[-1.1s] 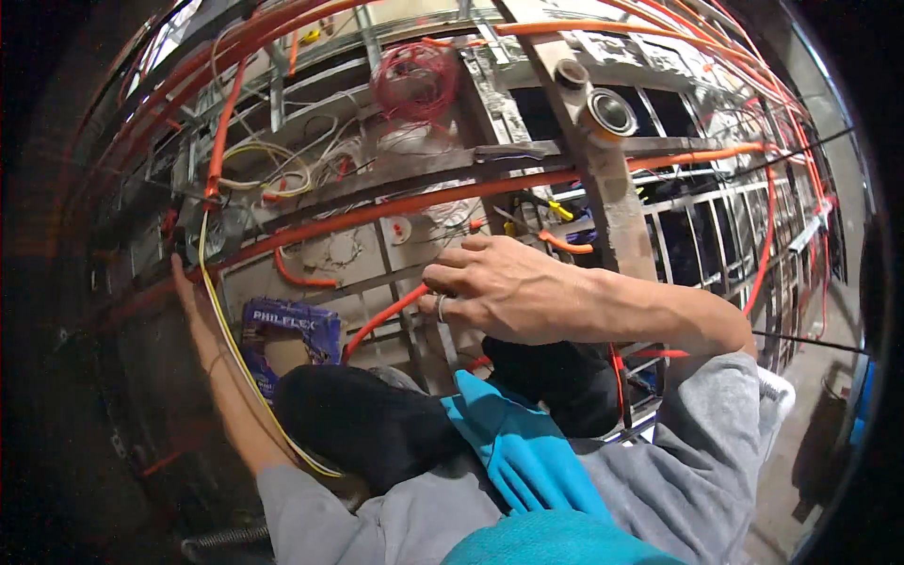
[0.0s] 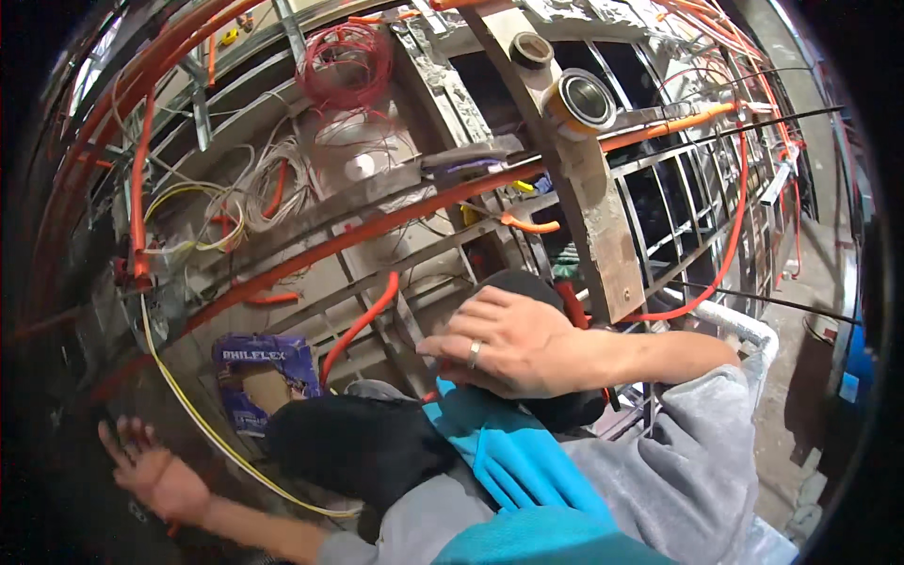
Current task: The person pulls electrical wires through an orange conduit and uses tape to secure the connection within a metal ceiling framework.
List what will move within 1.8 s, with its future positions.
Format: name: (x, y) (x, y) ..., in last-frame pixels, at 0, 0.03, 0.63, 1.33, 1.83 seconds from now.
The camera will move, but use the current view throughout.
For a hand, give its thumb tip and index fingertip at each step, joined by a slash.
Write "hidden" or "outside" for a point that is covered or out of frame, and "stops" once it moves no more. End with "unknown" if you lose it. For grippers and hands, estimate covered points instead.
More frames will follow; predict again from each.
left hand: (127, 474)/(113, 413) (128, 495)/(107, 422) (297, 350)/(285, 276) (290, 351)/(272, 286) (343, 356)/(315, 304)
right hand: (471, 369)/(436, 347) (469, 365)/(434, 342) (681, 88)/(685, 53) (580, 132)/(614, 56) (580, 143)/(611, 63)

